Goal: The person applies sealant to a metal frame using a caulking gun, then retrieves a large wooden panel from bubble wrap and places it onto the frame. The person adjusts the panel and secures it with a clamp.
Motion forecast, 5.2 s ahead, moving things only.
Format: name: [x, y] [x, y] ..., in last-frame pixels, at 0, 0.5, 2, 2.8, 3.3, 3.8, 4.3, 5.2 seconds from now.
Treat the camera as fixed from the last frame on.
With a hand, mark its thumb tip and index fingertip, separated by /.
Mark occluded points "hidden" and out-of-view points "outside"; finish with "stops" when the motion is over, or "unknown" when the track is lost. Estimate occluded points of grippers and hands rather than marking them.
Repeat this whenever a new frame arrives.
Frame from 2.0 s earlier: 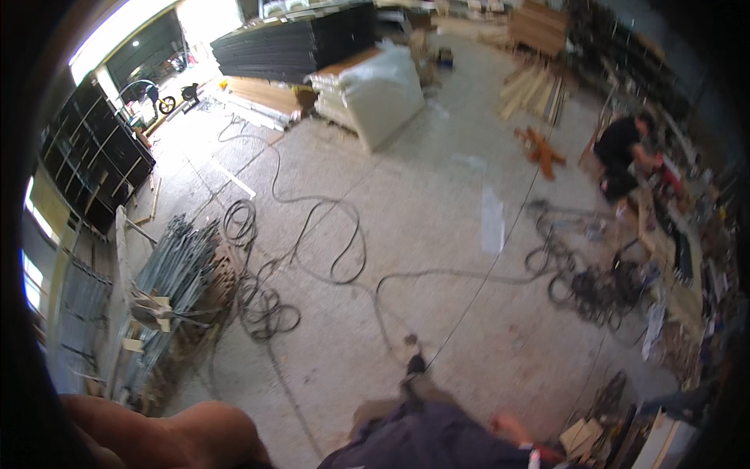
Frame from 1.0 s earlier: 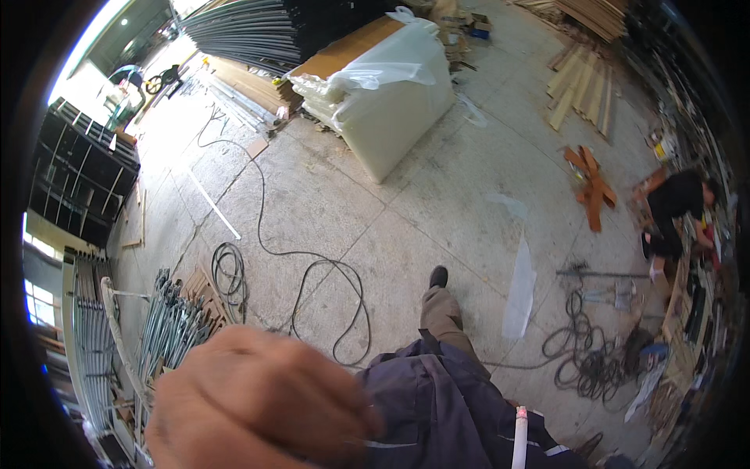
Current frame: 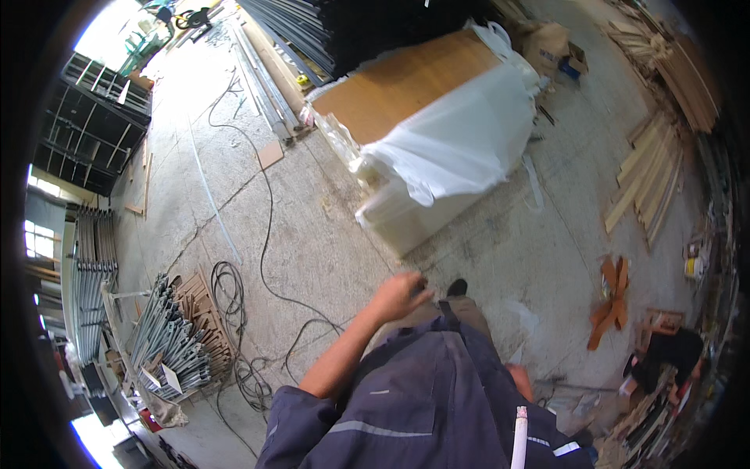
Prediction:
large white foam sheet: [463, 138] [463, 138] [458, 138] [451, 84] [364, 87] stops
clear bubble wrap sheet: [422, 220] [422, 220] [422, 220] [422, 220] [422, 220] [437, 195] [415, 122] [419, 125]
white foam panel sleeve: hidden hidden hidden hidden hidden hidden [426, 140] [440, 149]
left hand: [431, 293]/[424, 283] [396, 246]/[391, 247] [385, 163]/[383, 159] [342, 97]/[345, 101] [387, 220]/[379, 214] [374, 228]/[365, 217] [367, 230]/[366, 238] [363, 231]/[367, 237]
right hand: [503, 366]/[500, 367] [498, 229]/[497, 232] [479, 168]/[477, 173] [461, 231]/[458, 235] [460, 202]/[460, 208] [449, 176]/[447, 181] [423, 87]/[421, 91] [455, 152]/[456, 146]

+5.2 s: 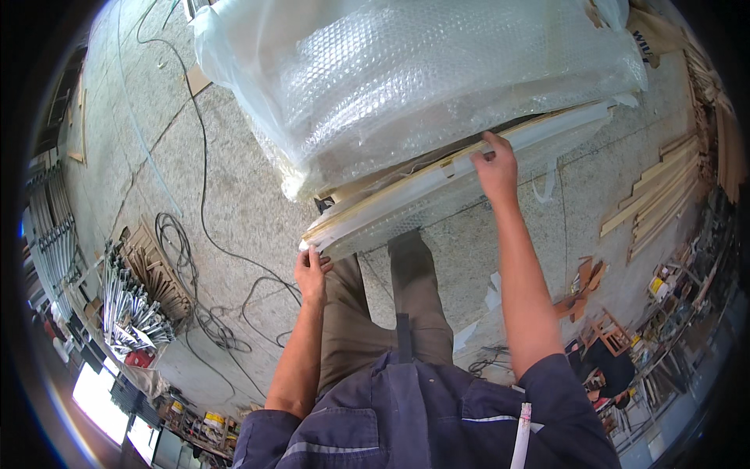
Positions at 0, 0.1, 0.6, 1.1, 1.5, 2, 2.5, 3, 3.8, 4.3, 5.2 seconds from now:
large wood-grain panel: hidden hidden [456, 183] [456, 189] [471, 181] [488, 174] [484, 179] [515, 195] [496, 231] [516, 278] [447, 358]
white foam panel sleeve: [457, 174] [457, 175] [463, 193] [468, 206] [501, 185] [501, 185] [501, 185] hidden hidden hidden hidden
left hand: [312, 247]/[318, 249] [313, 247]/[318, 248] [315, 252]/[317, 250] [318, 253]/[322, 258] [324, 253]/[318, 256] [347, 250]/[343, 247] [346, 249]/[343, 249] [323, 332]/[310, 329] [322, 274]/[328, 283] [322, 331]/[330, 333] [254, 414]/[257, 398]
right hand: [479, 154]/[483, 139] [472, 157]/[472, 140] [486, 190]/[484, 183] [500, 203]/[494, 205] [501, 157]/[500, 166] [515, 155]/[511, 164] [522, 150]/[519, 159] [609, 165]/[601, 177] [648, 197]/[640, 208] [661, 327]/[657, 320] [563, 445]/[577, 426]

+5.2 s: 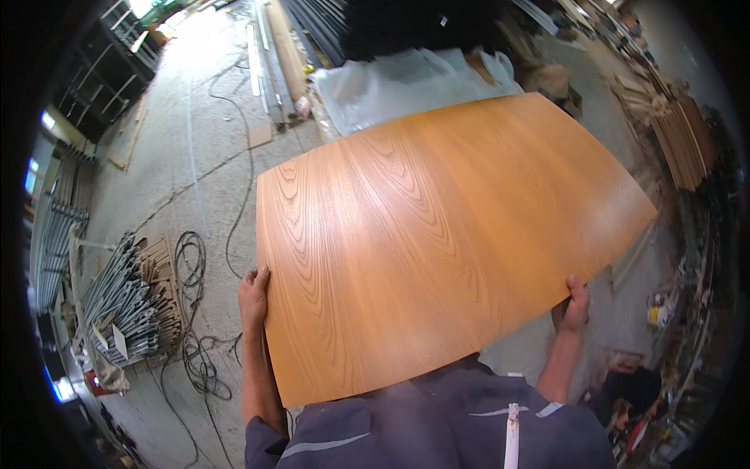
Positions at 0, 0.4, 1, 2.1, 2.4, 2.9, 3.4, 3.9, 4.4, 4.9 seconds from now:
large wood-grain panel: [431, 232] [357, 233] [283, 350] outside outside outside outside outside outside outside
left hand: [264, 266]/[268, 271] [226, 333]/[234, 333] [320, 464]/[327, 457] outside outside outside outside outside outside outside
right hand: [571, 277]/[569, 258] [507, 228]/[498, 209] [312, 273]/[301, 263] [219, 449]/[220, 448] outside unknown

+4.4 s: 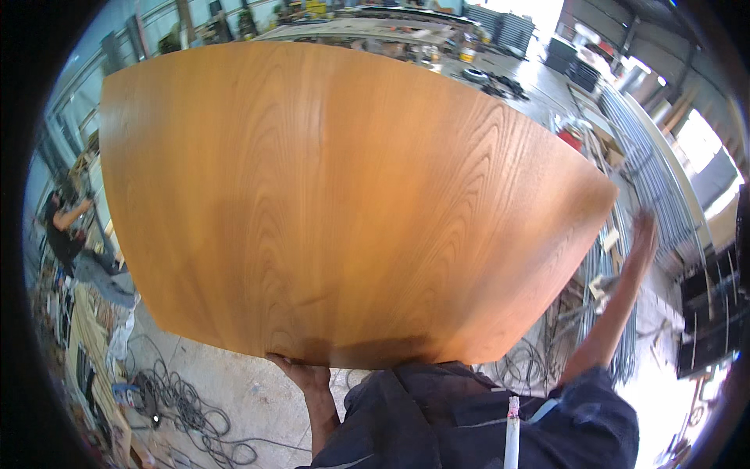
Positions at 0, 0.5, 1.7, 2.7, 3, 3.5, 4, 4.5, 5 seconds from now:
large wood-grain panel: [346, 205] [256, 236] [189, 232] [194, 197] [196, 199] [193, 201] [194, 192] [195, 197] [190, 201]
left hand: [264, 358]/[279, 330] [236, 351]/[245, 328] [190, 289]/[198, 282] [182, 283]/[190, 282] [183, 291]/[192, 291] [183, 282]/[190, 280] [179, 278]/[188, 280] [181, 277]/[189, 277] [181, 260]/[188, 259]
right hand: [639, 220]/[634, 204] [471, 233]/[464, 236] [276, 127]/[283, 132] [256, 137]/[263, 142] [260, 140]/[266, 145] [259, 137]/[264, 143] [253, 133]/[259, 140] [258, 133]/[262, 139] [254, 128]/[258, 134]

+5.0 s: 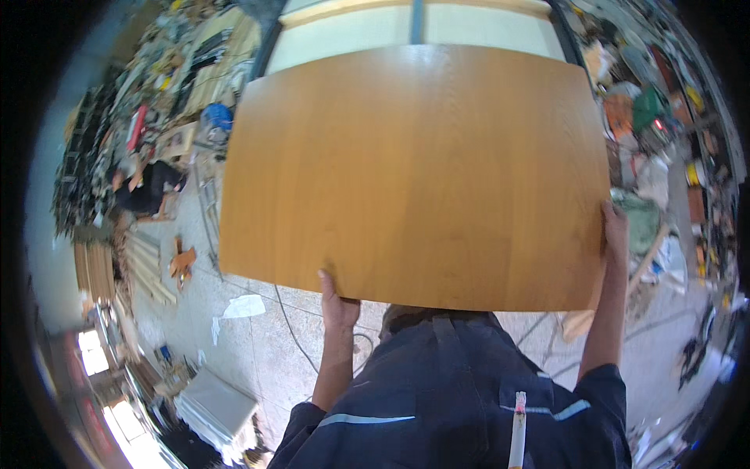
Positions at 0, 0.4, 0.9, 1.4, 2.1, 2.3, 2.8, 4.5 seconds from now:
large wood-grain panel: [422, 178] [416, 139] [416, 84] [405, 38] [423, 3] outside outside outside
left hand: [318, 272]/[336, 255] [321, 224]/[337, 212] [327, 159]/[344, 154] [346, 92]/[370, 108] [370, 56]/[374, 69] [371, 39]/[374, 48] outside [619, 52]/[616, 55]
right hand: [603, 202]/[596, 204] [608, 240]/[601, 239] [525, 190]/[523, 174] [526, 108]/[518, 109] [505, 67]/[502, 80] [495, 57]/[492, 68] [533, 141]/[524, 149] [640, 197]/[636, 198]

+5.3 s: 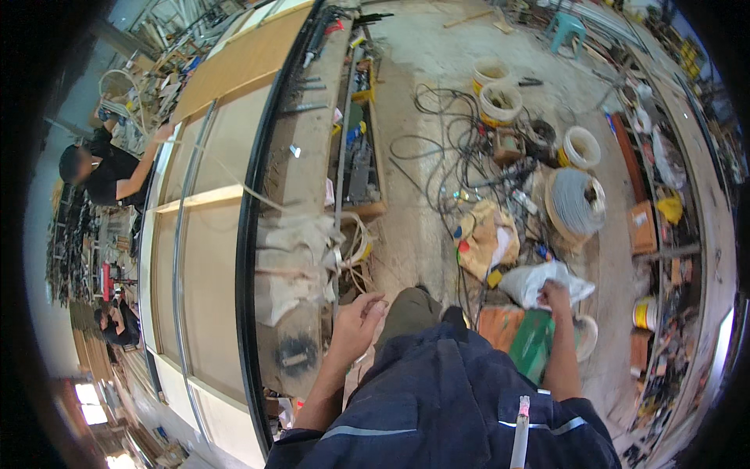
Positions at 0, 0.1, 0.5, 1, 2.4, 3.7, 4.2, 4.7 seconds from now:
large wood-grain panel: [240, 61] [240, 61] [240, 61] [240, 61] [253, 92] [286, 34] [293, 25] [299, 23]
left hand: [382, 306]/[383, 297] [387, 266]/[386, 261] [382, 99]/[383, 102] [326, 64]/[327, 70] [202, 139]/[208, 146] [248, 41]/[249, 47] [252, 29]/[255, 31] [253, 28]/[255, 30]
right hand: [545, 289]/[541, 290] [546, 233]/[541, 233] [532, 192]/[532, 200] [510, 103]/[513, 106] outside stops

